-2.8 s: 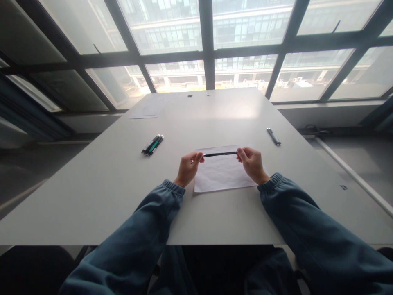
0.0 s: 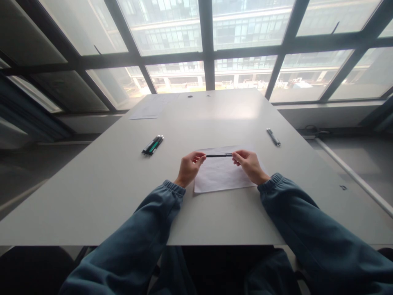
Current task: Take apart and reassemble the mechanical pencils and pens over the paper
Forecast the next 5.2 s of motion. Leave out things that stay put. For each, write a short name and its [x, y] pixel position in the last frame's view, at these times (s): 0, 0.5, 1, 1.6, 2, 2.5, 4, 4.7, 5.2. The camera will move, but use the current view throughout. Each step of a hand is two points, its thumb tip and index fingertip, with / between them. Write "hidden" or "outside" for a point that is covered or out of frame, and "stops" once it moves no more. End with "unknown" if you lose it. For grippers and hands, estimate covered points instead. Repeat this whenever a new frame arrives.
left hand: [206, 157]/[206, 156] [206, 156]/[205, 159] [205, 156]/[205, 162] [205, 155]/[203, 166] [204, 153]/[201, 168] [203, 153]/[206, 153] [204, 154]/[203, 164] [201, 153]/[205, 164] [208, 158]/[208, 152]

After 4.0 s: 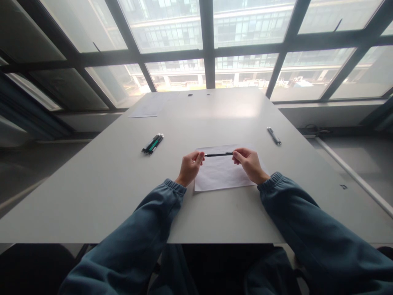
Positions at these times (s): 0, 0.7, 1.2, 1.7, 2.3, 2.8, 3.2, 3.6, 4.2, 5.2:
left hand: [205, 152]/[204, 162] [202, 151]/[205, 163] [208, 156]/[208, 151] [208, 156]/[207, 154] [206, 153]/[205, 163] [205, 153]/[202, 168] [200, 151]/[204, 149] [209, 157]/[206, 149] [205, 153]/[205, 155] [205, 154]/[207, 150]

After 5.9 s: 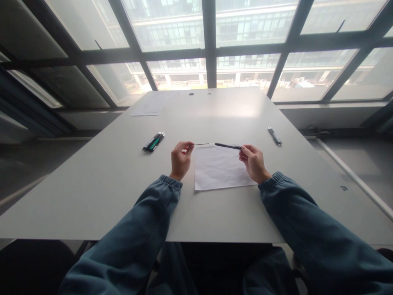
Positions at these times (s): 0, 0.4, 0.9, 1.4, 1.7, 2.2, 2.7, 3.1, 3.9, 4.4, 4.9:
black pen barrel: [229, 146] [231, 145] [227, 150] [226, 153] stops
thin pen refill: [201, 144] [199, 140] [217, 162] [217, 166] [217, 163] [217, 159] [220, 159] stops
small silver pen tip: [193, 145] [193, 146] [208, 161] [209, 164] [209, 161] [209, 159] [210, 162] [207, 154] [204, 159] stops
left hand: [193, 145]/[194, 146] [193, 144]/[195, 149] [212, 160]/[211, 164] [212, 163]/[212, 166] [212, 162]/[211, 164] [212, 160]/[212, 160] [212, 163]/[212, 161] [207, 156]/[209, 154] [205, 159]/[207, 158] [198, 151]/[201, 146] [194, 154]/[195, 147]
right hand: [241, 146]/[241, 149] [242, 146]/[243, 146] [236, 152]/[236, 150] [237, 155]/[234, 153] [237, 153]/[233, 150] [225, 160]/[223, 162] [231, 159]/[229, 161] [231, 159]/[228, 161] [231, 158]/[229, 161] [238, 151]/[233, 151] [251, 150]/[246, 146]

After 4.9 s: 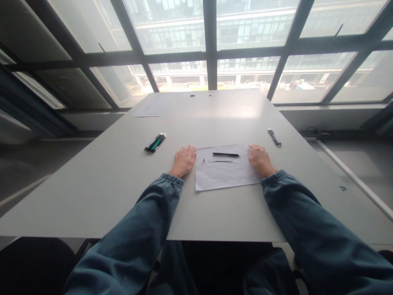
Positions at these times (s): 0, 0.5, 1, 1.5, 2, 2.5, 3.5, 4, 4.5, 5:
left hand: [195, 154]/[196, 147] [195, 155]/[196, 149] [195, 155]/[194, 147] [203, 154]/[207, 148] [209, 162]/[211, 162] [209, 161]/[210, 162] [210, 159]/[211, 160] [212, 159]/[212, 161] [213, 159]/[214, 158] [210, 158]/[207, 153]
right hand: [251, 151]/[247, 147] [249, 151]/[246, 152] [247, 151]/[247, 146] [247, 149]/[246, 144] [230, 160]/[228, 160] [232, 159]/[230, 163] [230, 158]/[228, 161] [228, 160]/[225, 163] [227, 160]/[225, 163] [230, 157]/[228, 161]

